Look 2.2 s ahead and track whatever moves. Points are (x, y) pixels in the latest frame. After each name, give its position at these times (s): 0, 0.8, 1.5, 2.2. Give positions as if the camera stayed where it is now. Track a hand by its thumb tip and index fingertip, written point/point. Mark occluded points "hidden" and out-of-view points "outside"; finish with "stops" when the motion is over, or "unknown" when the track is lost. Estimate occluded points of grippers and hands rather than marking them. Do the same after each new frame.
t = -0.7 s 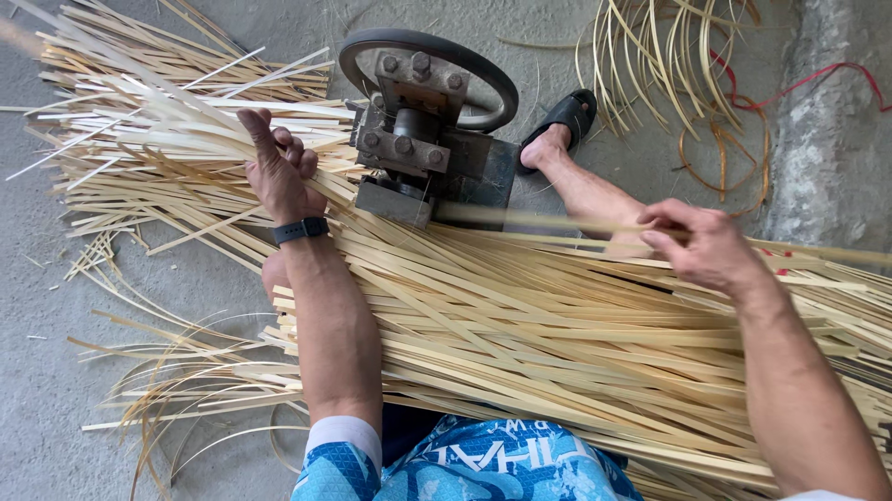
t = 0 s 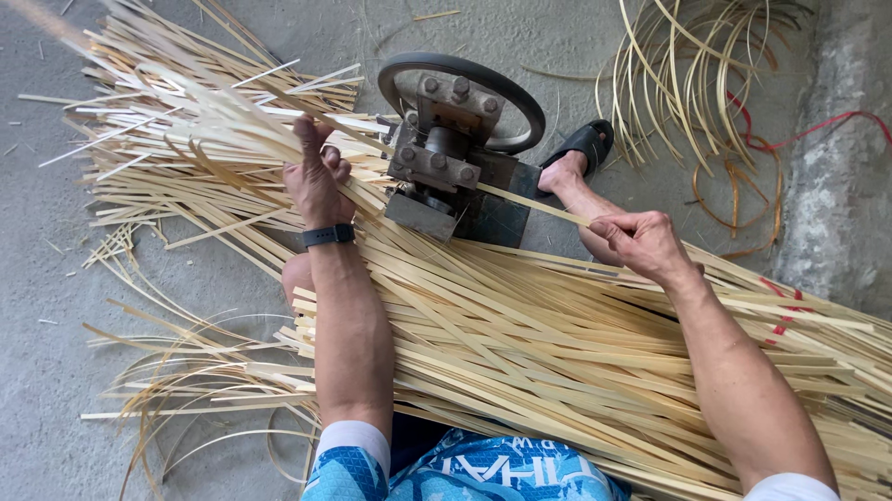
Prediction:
bunch of pale split bamboo strips: (223, 116) (221, 113) (229, 119) (166, 142)
long thin bamboo strip: hidden (723, 277) (560, 212) hidden
left hand: (298, 122)/(314, 121) (292, 125)/(307, 119) (297, 125)/(310, 128) (194, 141)/(203, 114)
right hand: (595, 227)/(594, 223) (618, 269)/(616, 265) (584, 229)/(587, 216) (546, 281)/(548, 260)

